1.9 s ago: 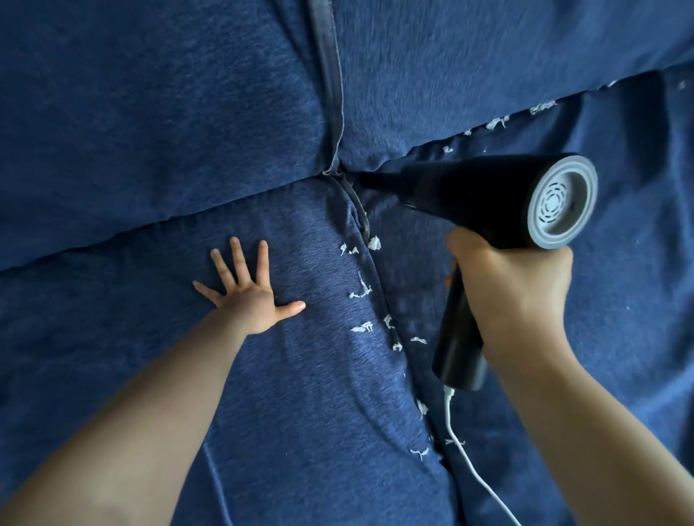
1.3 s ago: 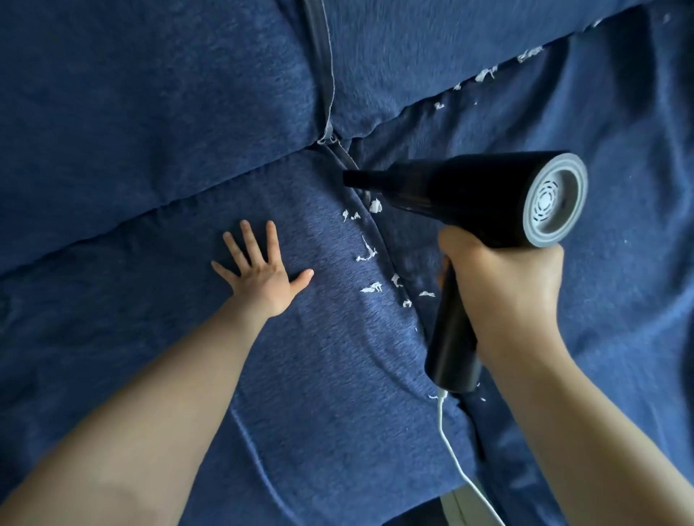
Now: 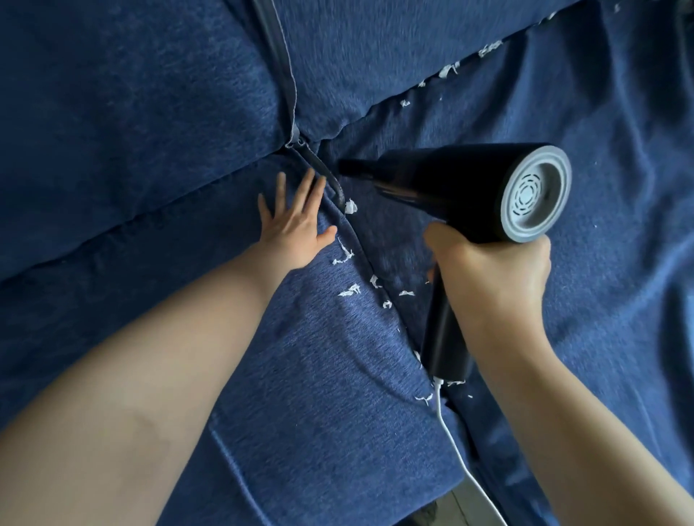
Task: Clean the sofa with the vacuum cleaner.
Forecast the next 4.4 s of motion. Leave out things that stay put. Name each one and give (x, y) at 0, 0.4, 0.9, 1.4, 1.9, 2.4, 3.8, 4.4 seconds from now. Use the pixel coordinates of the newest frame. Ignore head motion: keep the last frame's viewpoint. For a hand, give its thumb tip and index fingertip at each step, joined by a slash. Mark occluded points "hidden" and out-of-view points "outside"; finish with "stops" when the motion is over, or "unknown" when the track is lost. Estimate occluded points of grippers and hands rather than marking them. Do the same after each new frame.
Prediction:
black handheld vacuum cleaner: (468, 191) (423, 180) (478, 202) (470, 242) (504, 303) (554, 330) (589, 391) (632, 450)
left hand: (337, 227)/(317, 176) (325, 243)/(306, 197) (328, 247)/(321, 198) (336, 259)/(324, 212) (333, 278)/(318, 232) (335, 291)/(320, 245) (371, 350)/(353, 296) (393, 368)/(372, 314)
right hand: (434, 227)/(451, 248) (404, 216)/(430, 239) (444, 239)/(465, 263) (443, 277)/(469, 299) (474, 346)/(480, 346) (508, 364)/(533, 394) (555, 422)/(578, 455) (628, 511)/(609, 486)

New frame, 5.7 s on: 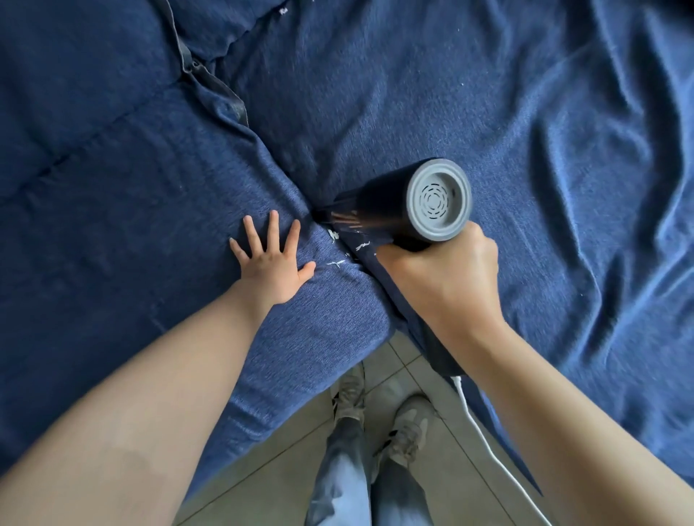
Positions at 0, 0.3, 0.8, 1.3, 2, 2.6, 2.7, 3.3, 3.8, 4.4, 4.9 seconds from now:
black handheld vacuum cleaner: (393, 206) (420, 224) (454, 254) (501, 268) (473, 284) (515, 246) (512, 216) outside outside outside outside
left hand: (315, 260)/(294, 220) (314, 267)/(295, 230) (314, 271)/(298, 235) (314, 271)/(299, 236) (339, 292)/(335, 254) (343, 285)/(333, 248) (339, 268)/(327, 232) (304, 98)/(280, 63) (311, 70)/(275, 34) (312, 64)/(278, 26) (310, 67)/(278, 26)
right hand: (379, 231)/(409, 245) (407, 256)/(435, 266) (453, 298)/(473, 306) (474, 304)/(518, 333) (473, 323)/(500, 331) (507, 294)/(520, 307) (499, 260)/(505, 275) outside/(408, 17) outside outside outside

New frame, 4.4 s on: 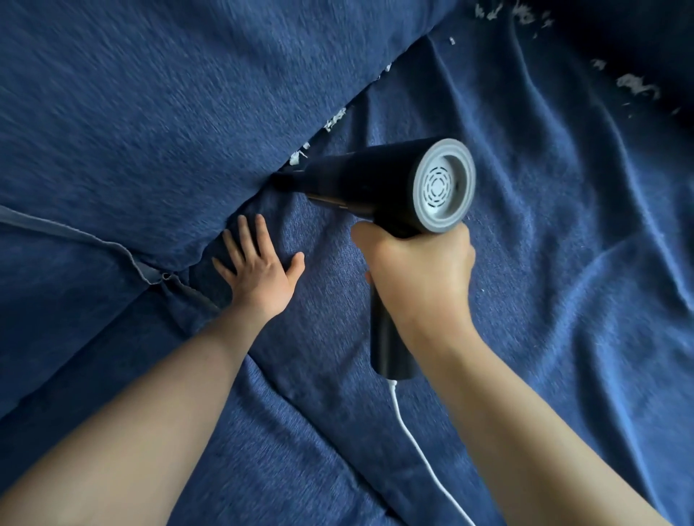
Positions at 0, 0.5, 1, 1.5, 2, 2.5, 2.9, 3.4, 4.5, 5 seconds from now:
black handheld vacuum cleaner: (385, 184) (409, 194) (418, 178) (452, 163) (473, 153) (490, 136) (533, 109) (554, 80) (564, 64) (571, 53)
left hand: (300, 256)/(256, 219) (298, 257)/(256, 218) (327, 228)/(287, 184) (327, 228)/(287, 185) (327, 229)/(286, 187) (327, 233)/(287, 190) (391, 163)/(343, 127) (406, 170)/(347, 129) stops
right hand: (359, 226)/(380, 248) (381, 228)/(395, 251) (392, 211)/(403, 232) (419, 188)/(430, 218) (438, 182)/(451, 202) (455, 163)/(464, 188) (492, 141)/(498, 165) (510, 113)/(505, 133) (518, 86)/(514, 107) (527, 70)/(534, 98)

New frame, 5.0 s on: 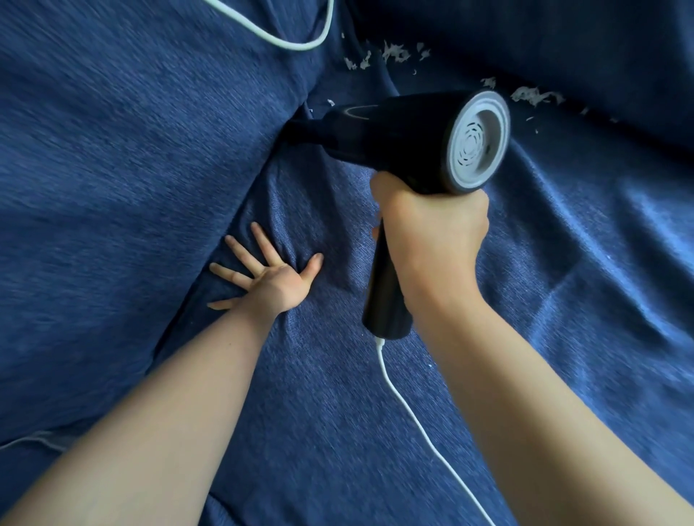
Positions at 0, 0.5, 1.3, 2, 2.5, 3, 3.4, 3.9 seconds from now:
black handheld vacuum cleaner: (412, 139) (459, 138) (489, 108) (519, 63) (525, 84) (579, 61) (553, 50) (594, 77)
left hand: (326, 247)/(252, 224) (325, 247)/(252, 223) (327, 197)/(285, 172) (321, 207)/(289, 182) (324, 192)/(299, 159) (382, 118)/(360, 74) (382, 119)/(360, 74) (385, 116)/(371, 66)
right hand: (373, 166)/(393, 191) (409, 179)/(423, 203) (444, 151)/(448, 167) (466, 104)/(468, 131) (481, 120)/(479, 139) (516, 110)/(520, 132) (508, 95)/(511, 115) (543, 108)/(537, 131)

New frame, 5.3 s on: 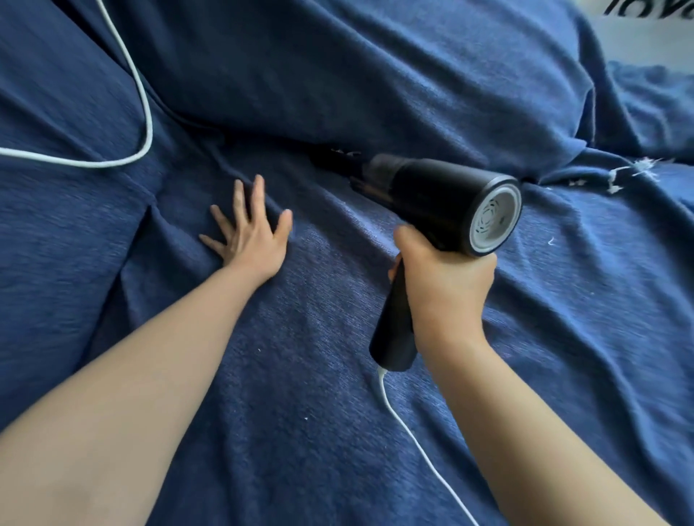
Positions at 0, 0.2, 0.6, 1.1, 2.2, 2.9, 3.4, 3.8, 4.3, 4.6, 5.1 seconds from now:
black handheld vacuum cleaner: (434, 198) (398, 186) (368, 178) (343, 238) (363, 235) (370, 254) (384, 266) (385, 263) (395, 283) (430, 300) (424, 253)
left hand: (287, 212)/(258, 179) (303, 225)/(278, 191) (306, 227)/(281, 190) (288, 231)/(280, 191) (303, 234)/(278, 194) (301, 233)/(278, 194) (305, 228)/(285, 199) (312, 231)/(287, 199) (309, 233)/(287, 201) (323, 223)/(287, 201) (316, 232)/(287, 202)
right hand: (394, 231)/(401, 252) (367, 220)/(383, 241) (352, 214)/(380, 204) (378, 279)/(389, 249) (387, 251)/(401, 231) (410, 296)/(424, 265) (431, 309)/(441, 273) (425, 306)/(440, 271) (435, 321)/(453, 287) (466, 340)/(488, 310) (451, 302)/(476, 267)

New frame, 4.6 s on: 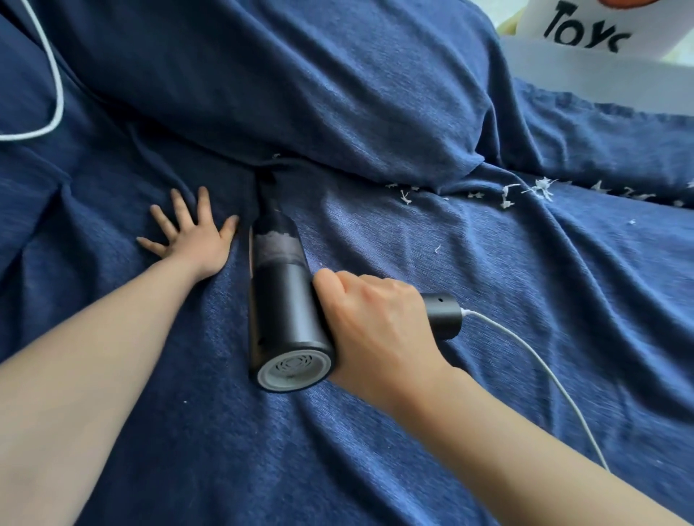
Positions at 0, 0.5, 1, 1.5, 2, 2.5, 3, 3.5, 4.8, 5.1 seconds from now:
black handheld vacuum cleaner: (285, 296) (285, 251) (289, 281) (309, 305) (324, 324) (371, 287) (357, 263) (379, 277) (570, 299) (589, 303)
left hand: (235, 215)/(203, 191) (229, 224)/(204, 191) (235, 217)/(203, 191) (232, 215)/(202, 194) (232, 217)/(202, 194) (286, 189)/(273, 155) (289, 202)/(280, 172) (289, 200)/(279, 171) (361, 227)/(350, 189) (362, 228)/(352, 191)
right hand: (323, 335)/(333, 308) (314, 299)/(329, 268) (319, 325)/(334, 294) (334, 343)/(356, 317) (352, 356)/(371, 336) (394, 327)/(415, 307) (375, 311)/(400, 283) (398, 325)/(424, 300) (526, 341)/(529, 352) (545, 339)/(536, 349)

